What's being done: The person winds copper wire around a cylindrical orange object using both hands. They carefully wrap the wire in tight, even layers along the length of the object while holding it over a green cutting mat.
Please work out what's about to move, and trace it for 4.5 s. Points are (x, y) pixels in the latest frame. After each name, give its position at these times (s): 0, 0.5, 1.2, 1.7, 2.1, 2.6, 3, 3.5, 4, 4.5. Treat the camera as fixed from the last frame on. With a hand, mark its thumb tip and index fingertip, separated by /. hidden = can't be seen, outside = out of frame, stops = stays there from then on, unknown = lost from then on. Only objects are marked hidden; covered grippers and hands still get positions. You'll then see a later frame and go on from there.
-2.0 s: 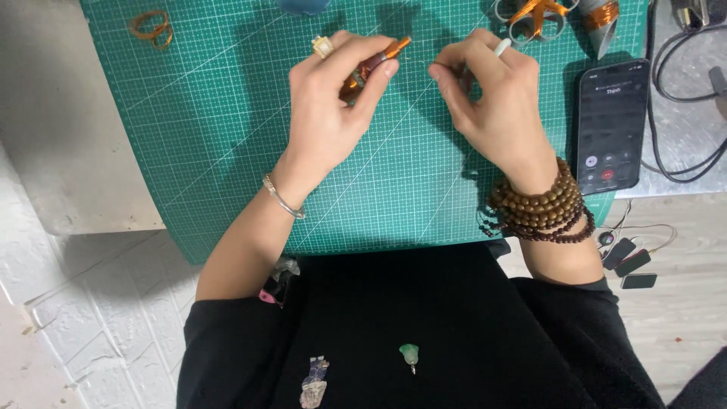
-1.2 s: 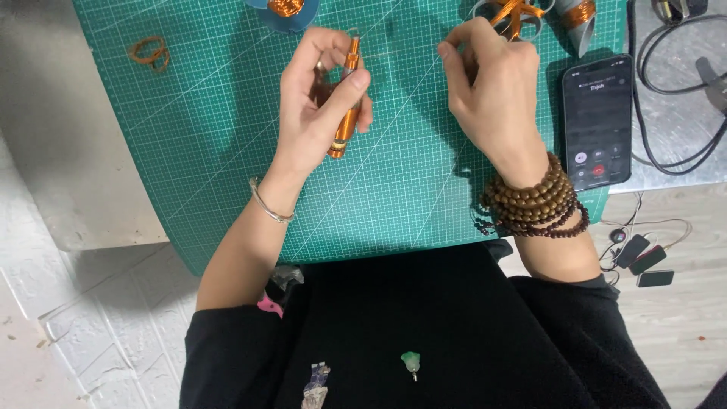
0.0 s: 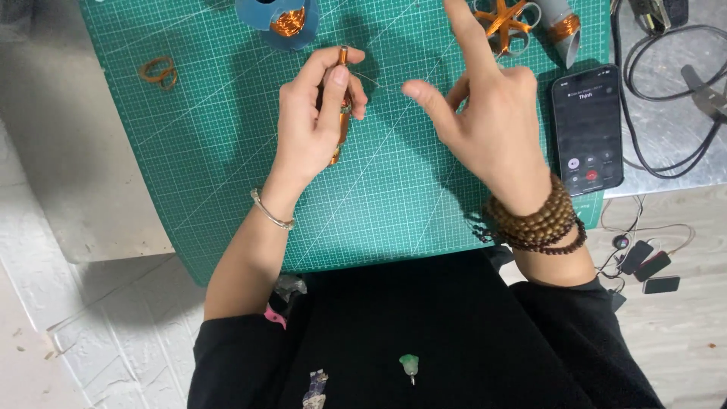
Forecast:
left hand: (341, 68)/(362, 58) (345, 66)/(368, 55) (367, 79)/(355, 72) (362, 76)/(363, 62) (338, 62)/(360, 55) (349, 73)/(362, 61) (355, 78)/(363, 65) (354, 78)/(357, 80) (358, 78)/(364, 80) (356, 81)/(367, 82)
right hand: (412, 84)/(446, 10) (377, 75)/(369, 58) (370, 73)/(368, 83) (385, 62)/(384, 74) (391, 54)/(392, 66) (389, 63)/(390, 73) (374, 79)/(368, 64) (371, 92)/(368, 80) (374, 88)/(374, 79) (377, 77)/(379, 79)

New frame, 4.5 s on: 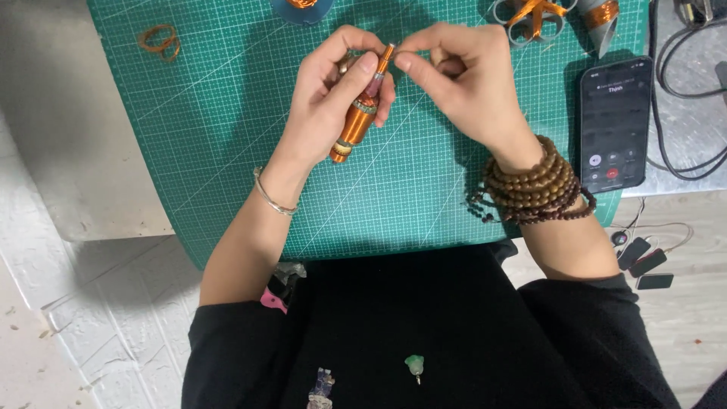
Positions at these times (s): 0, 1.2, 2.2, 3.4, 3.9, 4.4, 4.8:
copper-wound orange cylindrical piece: (363, 105) (355, 91) (354, 90) (362, 103) (360, 103) (357, 112) (369, 101)
thin copper wire strand: (396, 50) (401, 47) (395, 46) (391, 43) (388, 44) (382, 54) hidden
left hand: (377, 61)/(388, 63) (362, 47)/(375, 36) (358, 47)/(379, 33) (371, 59)/(384, 51) (367, 66)/(379, 54) (361, 77)/(360, 76) (373, 67)/(383, 50)
right hand: (397, 58)/(398, 60) (427, 38)/(433, 55) (417, 48)/(414, 18) (390, 64)/(391, 59) (388, 66)/(389, 61) (382, 76)/(385, 69) (396, 64)/(397, 60)

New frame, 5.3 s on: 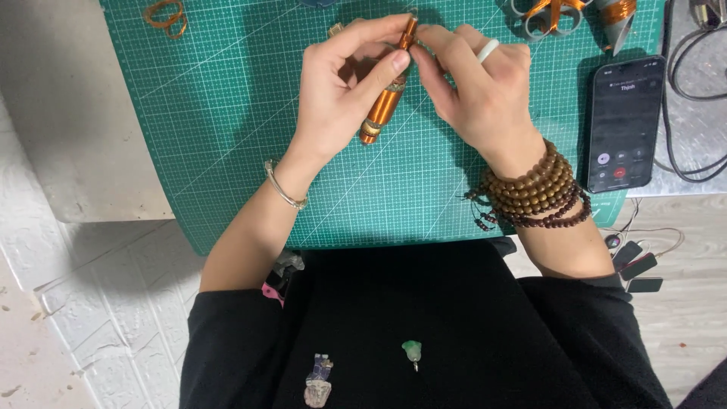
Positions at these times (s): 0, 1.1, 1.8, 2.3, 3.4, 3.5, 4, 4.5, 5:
copper-wound orange cylindrical piece: (391, 86) (384, 68) (385, 74) (391, 74) (373, 76) (373, 80) (382, 79) (391, 73) (389, 71)
left hand: (406, 56)/(409, 19) (408, 63)/(414, 30) (395, 47)/(400, 13) (405, 49)/(407, 13) (373, 46)/(399, 28) (372, 46)/(395, 34) (385, 44)/(401, 18) (402, 45)/(407, 15) (401, 49)/(400, 8)
right hand: (417, 46)/(423, 33) (419, 44)/(422, 21) (422, 42)/(412, 47) (425, 44)/(412, 47) (410, 55)/(393, 49) (410, 57)/(392, 49) (419, 49)/(400, 45) (424, 46)/(407, 40) (419, 50)/(410, 37)

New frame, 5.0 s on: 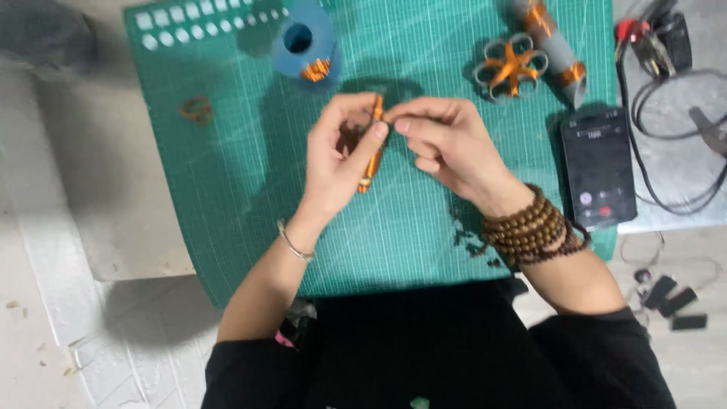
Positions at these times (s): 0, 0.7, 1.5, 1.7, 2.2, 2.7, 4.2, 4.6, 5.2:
thin copper wire strand: (388, 123) (387, 121) hidden hidden hidden hidden (412, 119) (394, 120) (426, 115)
left hand: (381, 128)/(376, 99) (372, 126)/(384, 110) (386, 135)/(398, 110) (392, 141)/(397, 108) (393, 140)/(399, 109) (393, 141)/(400, 119) (400, 143)/(401, 126) (373, 125)/(370, 103) (404, 145)/(399, 132)
right hand: (395, 128)/(387, 119) (392, 123)/(388, 127) (393, 135)/(386, 110) (392, 131)/(390, 107) (396, 127)/(388, 112) (395, 129)/(395, 117) (408, 106)/(408, 113) (409, 122)/(415, 129) (442, 95)/(443, 105)

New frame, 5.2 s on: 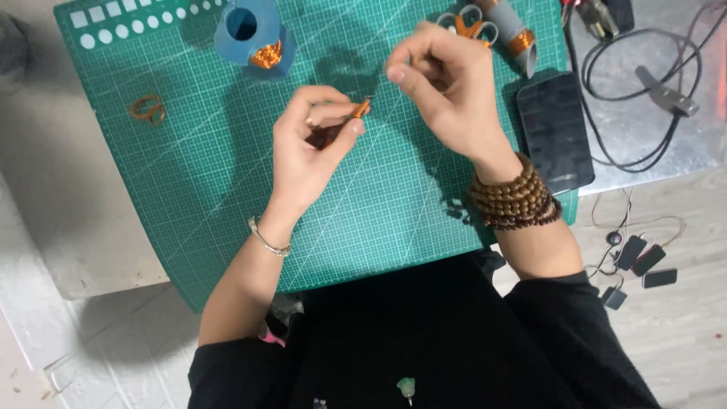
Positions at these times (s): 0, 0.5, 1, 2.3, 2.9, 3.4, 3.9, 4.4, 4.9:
copper-wound orange cylindrical piece: (341, 125) (319, 117) (326, 140) (326, 148) (332, 144) (334, 139) stops
left hand: (361, 120)/(354, 107) (326, 102)/(320, 78) (330, 107)/(331, 96) (331, 109)/(340, 111) (336, 109)/(342, 111) (338, 104)/(345, 107) (332, 104)/(340, 97) stops
right hand: (390, 63)/(394, 75) (366, 80)/(360, 52) (339, 106)/(345, 111) (346, 116)/(346, 89) (347, 112)/(347, 94) (347, 105)/(350, 93) (346, 99)/(350, 90) (343, 103)/(345, 89) (344, 106)/(344, 95)

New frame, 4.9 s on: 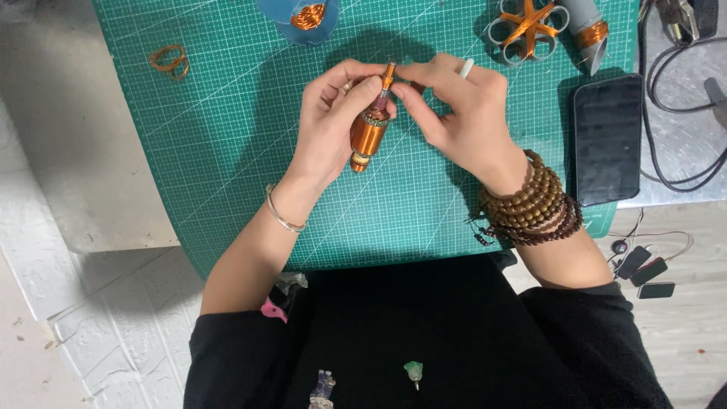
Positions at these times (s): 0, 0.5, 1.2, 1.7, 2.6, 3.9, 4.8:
left hand: (377, 82)/(388, 77) (373, 75)/(385, 64) (371, 77)/(381, 52) (372, 76)/(379, 52) (379, 81)/(390, 59) stops
right hand: (395, 87)/(397, 74) (394, 84)/(386, 85) (396, 85)/(388, 79) (395, 85)/(387, 80) (396, 89)/(397, 71) (398, 89)/(400, 81) (397, 86)/(391, 88)

